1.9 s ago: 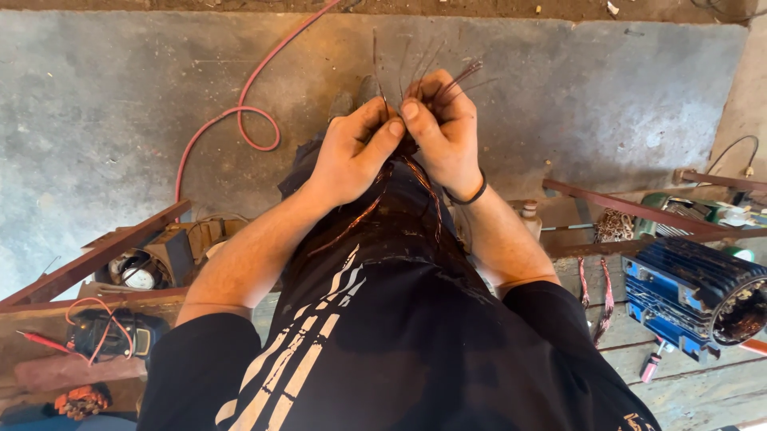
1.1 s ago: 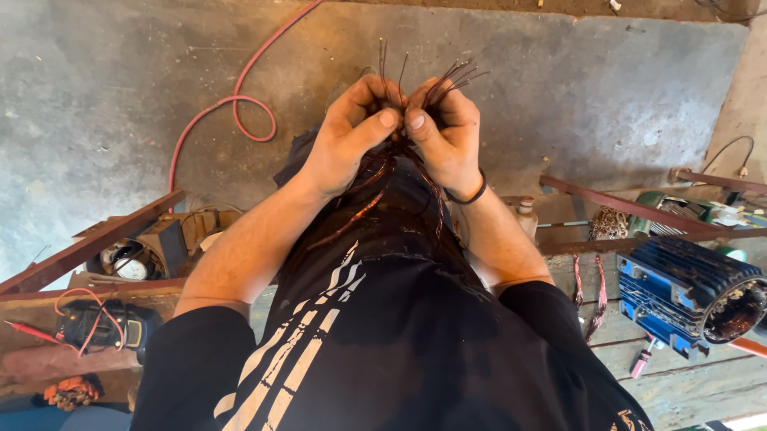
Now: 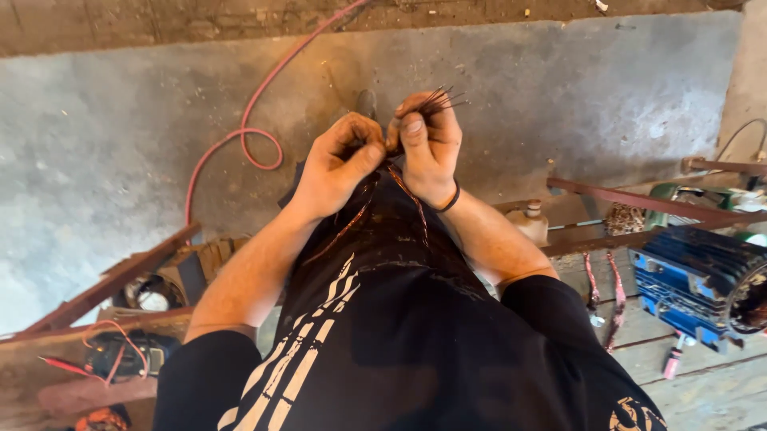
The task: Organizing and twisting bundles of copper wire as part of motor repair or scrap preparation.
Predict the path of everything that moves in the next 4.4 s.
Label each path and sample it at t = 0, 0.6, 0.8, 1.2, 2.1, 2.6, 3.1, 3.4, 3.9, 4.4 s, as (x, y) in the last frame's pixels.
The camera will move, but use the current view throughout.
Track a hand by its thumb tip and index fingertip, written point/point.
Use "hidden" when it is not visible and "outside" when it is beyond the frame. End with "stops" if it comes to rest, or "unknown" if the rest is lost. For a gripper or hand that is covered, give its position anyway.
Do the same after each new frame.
thin copper wire bundle with twisted branches: (391, 158) (386, 141) (368, 100) (374, 51) outside outside outside (764, 201) (746, 193) (718, 225)
left hand: (380, 153)/(379, 149) (387, 132)/(395, 116) (378, 77)/(382, 73) (378, 37)/(381, 28) outside (749, 61)/(766, 67) outside (761, 205)/outside (747, 190)/(756, 208) (721, 222)/(725, 233)
right hand: (411, 120)/(407, 109) (463, 66)/(457, 62) (458, 51)/(462, 50) (421, 45)/(425, 40) (563, 39)/(512, 66) (717, 106)/(698, 111) (741, 216)/(716, 202) (732, 227)/(721, 235) (722, 209)/(699, 202) (712, 258)/(686, 243)

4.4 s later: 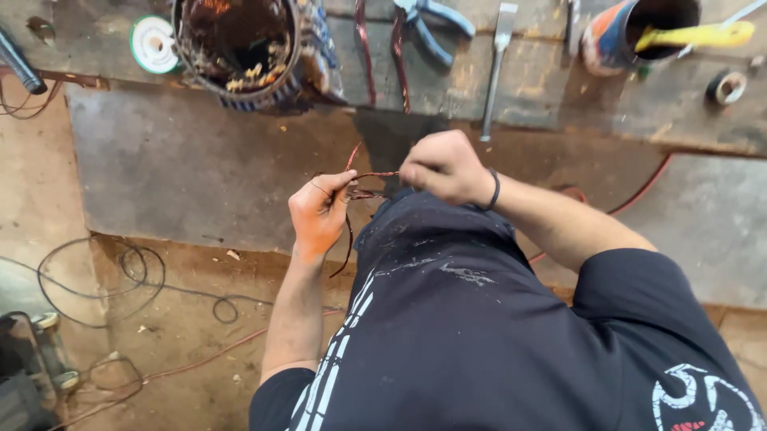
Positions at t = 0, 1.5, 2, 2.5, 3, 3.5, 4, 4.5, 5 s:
thin copper wire bundle with twisted branches: (355, 182) (371, 12) (369, 14) (366, 16) stops
thick dark copper wire bundle with frayed end: (363, 48) (363, 48) (363, 48) (363, 48) (363, 48) (437, 5) (438, 5) (439, 29) (431, 85)
left hand: (349, 183)/(349, 172) outside unknown
right hand: (405, 170)/(414, 181) (424, 58)/(415, 8) (433, 52)/(434, 5) (437, 35)/outside (469, 50)/outside (464, 48)/(466, 14) (461, 91)/(461, 61) (445, 124)/(433, 88) (439, 180)/(427, 194)

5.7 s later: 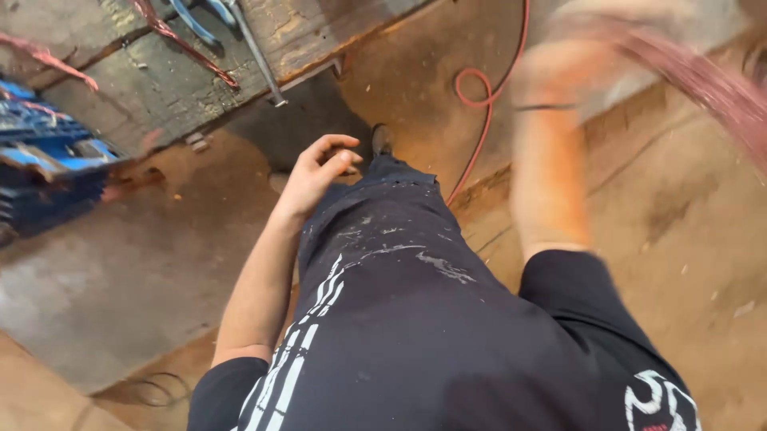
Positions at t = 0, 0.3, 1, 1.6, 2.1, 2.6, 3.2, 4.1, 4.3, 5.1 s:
thick dark copper wire bundle with frayed end: (635, 42) (471, 118) (458, 113) (345, 123) (265, 193) (161, 225) (85, 270) (406, 340) (492, 295) (686, 162)
left hand: (348, 156)/(355, 143) (369, 156)/(371, 147) (426, 168)/(420, 159) (356, 122)/(356, 115) (316, 173)/(326, 164) (222, 205)/(236, 192) (166, 235)/(174, 222) (391, 285)/(382, 275) (459, 251)/(451, 247) (608, 138)/(599, 150)
right hand: (452, 71)/(456, 72) (462, 142)/(464, 149) (449, 136)/(455, 154) (379, 179)/(379, 173) (303, 166)/(313, 153) (234, 182)/(236, 177) (159, 211)/(182, 203) (344, 313)/(352, 312) (451, 271)/(442, 268) (654, 162)/(636, 167)

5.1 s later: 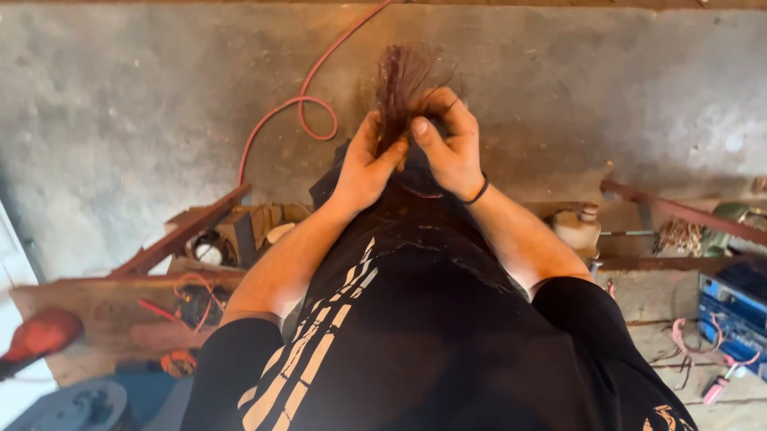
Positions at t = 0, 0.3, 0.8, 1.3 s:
thick dark copper wire bundle with frayed end: (393, 114) (413, 129) (464, 179) (394, 100)
left hand: (400, 141)/(400, 121) (420, 169)/(421, 143) (431, 172)/(439, 152) (416, 122)/(407, 135)
right hand: (412, 120)/(415, 110) (382, 149)/(393, 156) (603, 13)/(574, 59) (401, 175)/(395, 167)

